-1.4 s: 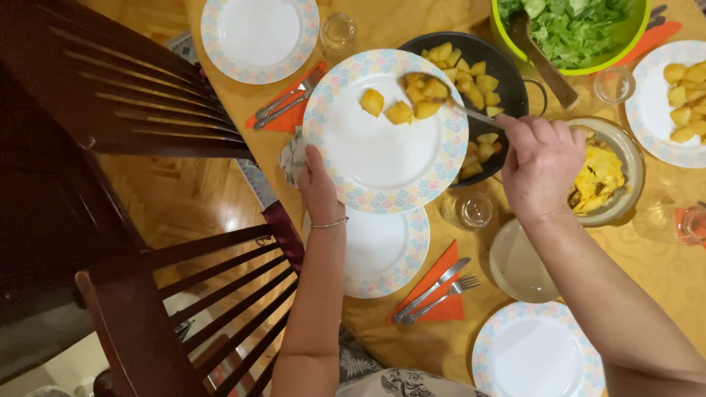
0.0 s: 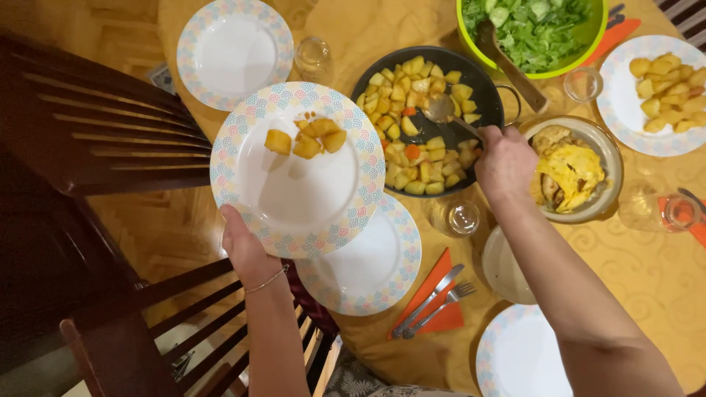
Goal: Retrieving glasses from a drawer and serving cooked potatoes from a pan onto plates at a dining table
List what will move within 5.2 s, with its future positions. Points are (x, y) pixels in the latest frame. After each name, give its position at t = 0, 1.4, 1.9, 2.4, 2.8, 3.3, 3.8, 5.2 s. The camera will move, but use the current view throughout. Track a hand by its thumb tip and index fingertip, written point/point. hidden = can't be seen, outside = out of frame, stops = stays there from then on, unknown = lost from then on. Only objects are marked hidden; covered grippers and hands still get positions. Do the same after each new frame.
white plate with pastel patterned rim: (297, 170) (336, 144) (365, 145) (328, 146) (286, 162) (282, 164) (284, 164) (291, 165)
metal serving spoon: (459, 121) (432, 121) (426, 127) (479, 131) (449, 145) (426, 128) (432, 96) (437, 117)
left hand: (221, 197)/(250, 200) (270, 170)/(285, 162) (296, 164)/(307, 161) (263, 178)/(272, 167) (216, 205)/(232, 195) (210, 207)/(236, 200) (211, 205)/(239, 199) (221, 201)/(250, 204)
right hand: (489, 144)/(485, 139) (480, 154)/(464, 135) (491, 167)/(464, 148) (533, 167)/(511, 150) (503, 170)/(476, 154) (462, 161)/(449, 149) (462, 122)/(449, 106) (464, 132)/(460, 125)

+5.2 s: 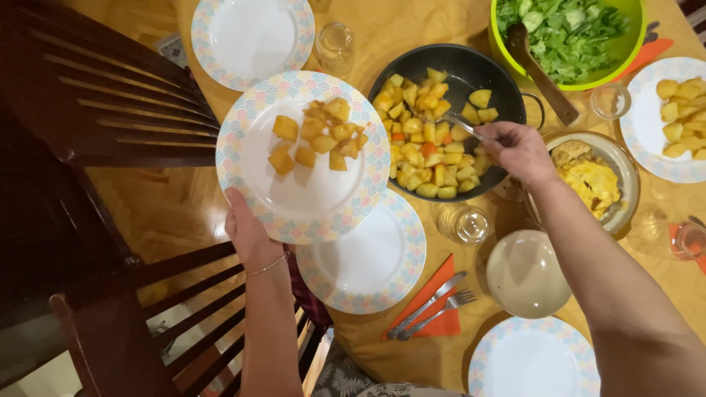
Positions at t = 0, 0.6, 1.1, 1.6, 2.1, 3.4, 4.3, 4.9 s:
white plate with pastel patterned rim: (303, 157) (366, 136) (377, 139) (324, 148) (291, 164) (376, 151) (323, 176) (397, 229)
metal serving spoon: (456, 120) (428, 126) (425, 131) (494, 122) (439, 117) (455, 136) (491, 161) (543, 186)
left hand: (227, 188)/(256, 194) (294, 146)/(308, 144) (304, 156)/(318, 153) (260, 157)/(278, 177) (212, 211)/(240, 206) (297, 167)/(311, 159) (244, 208)/(269, 207) (334, 245)/(339, 224)
right hand: (482, 139)/(479, 131) (475, 159)/(456, 143) (490, 171)/(459, 153) (518, 154)/(508, 136) (466, 140)/(458, 126) (530, 194)/(489, 158) (509, 194)/(522, 179) (520, 260)/(521, 242)

